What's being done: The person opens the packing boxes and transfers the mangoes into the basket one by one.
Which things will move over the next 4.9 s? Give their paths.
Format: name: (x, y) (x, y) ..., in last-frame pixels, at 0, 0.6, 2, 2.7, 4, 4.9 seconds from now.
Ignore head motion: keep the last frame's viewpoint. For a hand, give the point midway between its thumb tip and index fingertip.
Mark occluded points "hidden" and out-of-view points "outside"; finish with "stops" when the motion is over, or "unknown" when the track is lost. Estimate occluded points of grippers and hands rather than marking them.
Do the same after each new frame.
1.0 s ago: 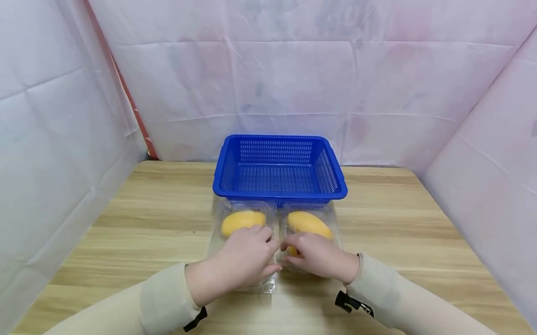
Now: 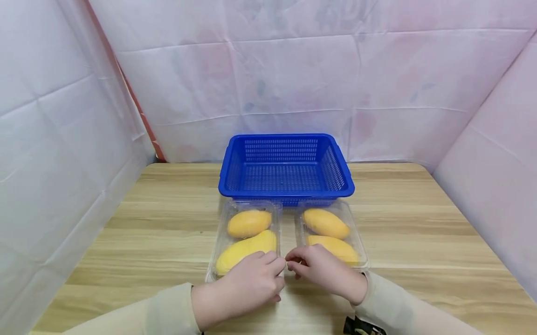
left hand: (286, 295) (289, 284) (283, 282) (280, 287) (277, 284) (276, 284)
right hand: (293, 269) (290, 271) (284, 275) stops

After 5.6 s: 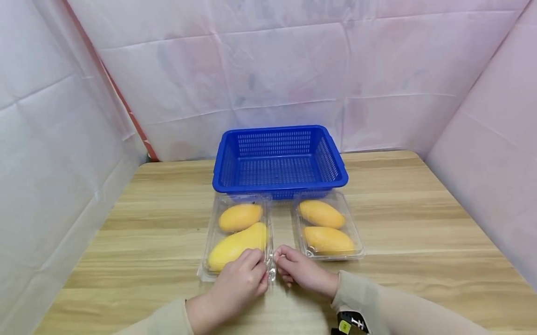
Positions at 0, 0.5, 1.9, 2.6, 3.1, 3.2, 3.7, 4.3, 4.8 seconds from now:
clear plastic clamshell box: (239, 237) (239, 237) (237, 240) (235, 245) (233, 249) (234, 250) (236, 250) (236, 246) (235, 245)
left hand: (272, 275) (275, 277) (276, 283) (272, 291) (272, 297) (273, 295) (273, 244) (279, 230) (278, 222)
right hand: (281, 266) (281, 267) (281, 270) (280, 274) (290, 237) (290, 224) (284, 211) (281, 209) (280, 210)

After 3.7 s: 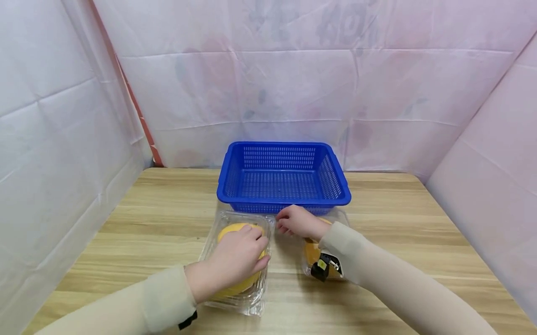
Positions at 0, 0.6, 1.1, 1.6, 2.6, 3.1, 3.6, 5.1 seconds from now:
left hand: (273, 257) (280, 244) (279, 235) (279, 227) (275, 226) (274, 227) (278, 228) (269, 241)
right hand: (285, 225) (283, 222) (281, 222) (279, 223) (281, 230) (276, 242) (272, 244) (276, 229)

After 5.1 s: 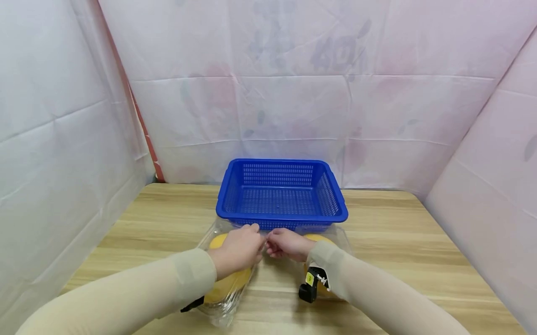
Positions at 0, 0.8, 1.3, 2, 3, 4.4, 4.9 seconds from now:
left hand: (266, 256) (264, 252) (261, 249) (253, 245) (246, 242) (205, 218) (189, 218)
right hand: (274, 244) (272, 246) (272, 246) (275, 246) (279, 245) (284, 242) (284, 238)

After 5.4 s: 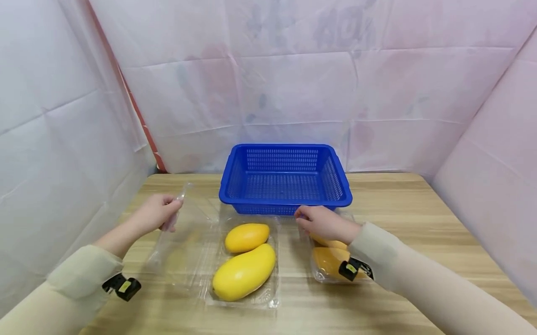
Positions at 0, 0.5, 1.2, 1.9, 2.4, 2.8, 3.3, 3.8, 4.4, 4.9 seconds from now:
left hand: (184, 212) (177, 222) (171, 237) (177, 233) (222, 219) (252, 232) (265, 234) (269, 236) stops
right hand: (304, 224) (327, 235) (343, 203) (346, 191) (343, 189) (348, 190) (349, 191) unknown

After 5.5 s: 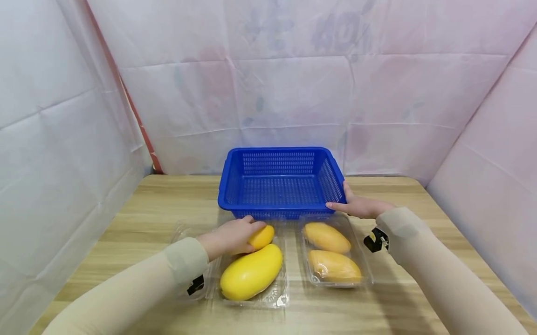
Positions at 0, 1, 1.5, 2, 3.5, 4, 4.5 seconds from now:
small orange-yellow mango: (253, 237) (253, 234) (253, 233) (252, 231) (252, 227) (253, 224) (254, 221)
left hand: (270, 240) (266, 236) (266, 235) (266, 234) (265, 230) (265, 227) (264, 224)

